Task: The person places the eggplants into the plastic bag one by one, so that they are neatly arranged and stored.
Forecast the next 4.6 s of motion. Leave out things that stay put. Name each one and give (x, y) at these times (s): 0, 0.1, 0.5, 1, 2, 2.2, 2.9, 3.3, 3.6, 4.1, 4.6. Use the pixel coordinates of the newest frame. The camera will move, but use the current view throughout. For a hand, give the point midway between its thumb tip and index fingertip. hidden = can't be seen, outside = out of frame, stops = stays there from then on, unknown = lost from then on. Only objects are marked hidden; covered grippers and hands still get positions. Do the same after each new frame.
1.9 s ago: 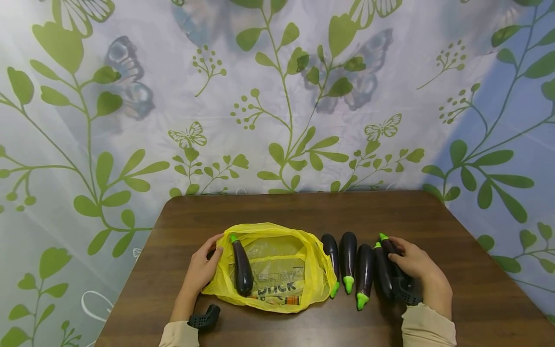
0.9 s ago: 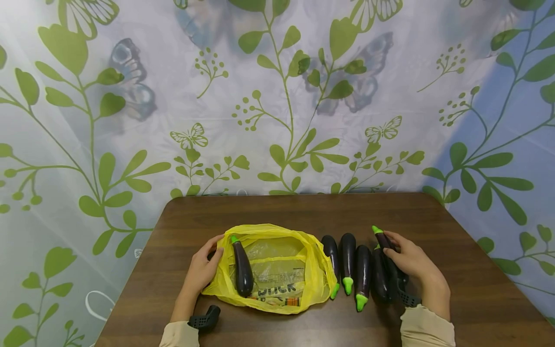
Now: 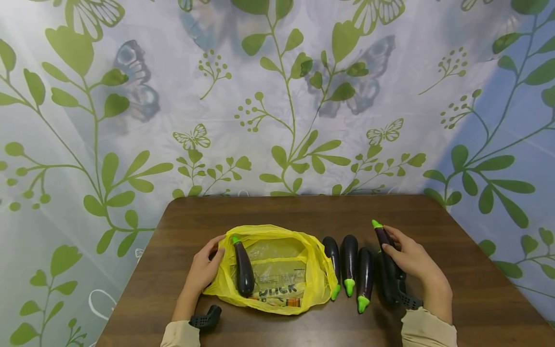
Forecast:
dark purple eggplant with green stem: (388, 249) (387, 247) (385, 244) (379, 241) (371, 235) (368, 235) (358, 236) (353, 237) (351, 237) (346, 238) (341, 240)
right hand: (388, 237) (387, 236) (384, 232) (376, 230) (369, 224) (366, 224) (357, 226) (353, 228) (351, 229) (344, 230) (339, 231)

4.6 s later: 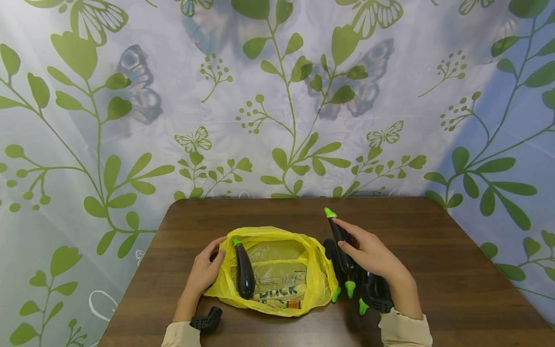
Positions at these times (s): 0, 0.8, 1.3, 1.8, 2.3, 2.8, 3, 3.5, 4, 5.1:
dark purple eggplant with green stem: (342, 242) (333, 246) (327, 247) (321, 249) (315, 250) (308, 252) (306, 253) (297, 253) (288, 256) (267, 267)
right hand: (340, 232) (329, 236) (323, 237) (317, 238) (311, 239) (305, 243) (302, 244) (294, 243) (285, 246) (266, 257)

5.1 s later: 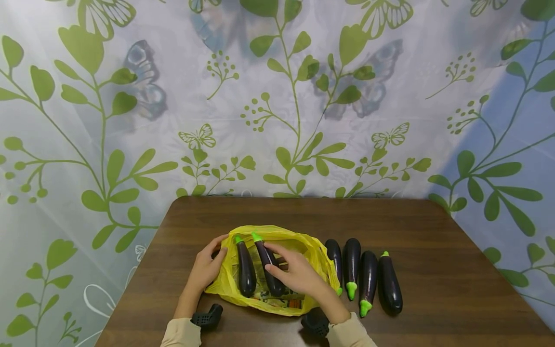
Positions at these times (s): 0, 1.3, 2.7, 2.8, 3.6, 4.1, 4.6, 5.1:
dark purple eggplant with green stem: (269, 266) (260, 269) (254, 268) stops
right hand: (268, 256) (264, 260) (263, 267) (263, 267) (258, 270) (259, 269) (264, 267) (268, 267)

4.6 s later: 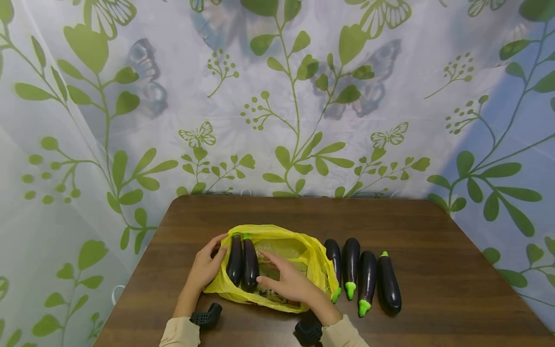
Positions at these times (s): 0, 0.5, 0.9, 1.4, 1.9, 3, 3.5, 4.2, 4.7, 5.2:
right hand: (262, 264) (266, 264) (266, 259) (270, 251) (286, 242) (306, 238) (316, 234) (330, 228) (343, 226) (353, 227)

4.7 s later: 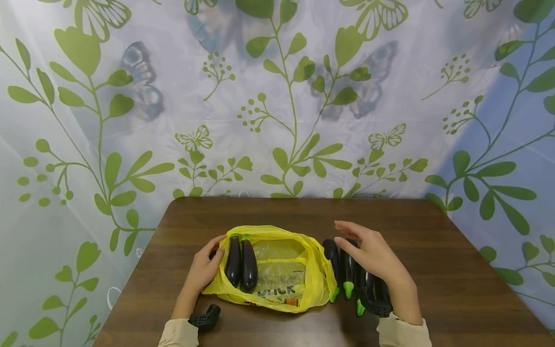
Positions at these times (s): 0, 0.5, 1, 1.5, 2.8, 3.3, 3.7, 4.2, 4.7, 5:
dark purple eggplant with green stem: (382, 289) (382, 289) (382, 289) (382, 289) (382, 289) (382, 289) (382, 289) (382, 289) (390, 281) (390, 281)
right hand: (339, 233) (350, 233) (360, 232) (365, 233) (379, 244) (382, 248) (384, 249) (388, 254) (389, 260) (388, 261)

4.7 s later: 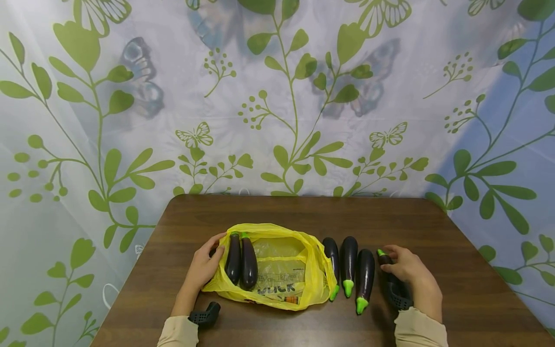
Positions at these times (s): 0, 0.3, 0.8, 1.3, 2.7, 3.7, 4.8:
dark purple eggplant with green stem: (391, 280) (391, 280) (391, 279) (390, 273) (377, 257) (368, 254) (345, 256)
right hand: (389, 258) (388, 259) (388, 257) (387, 250) (371, 235) (361, 231) (337, 235)

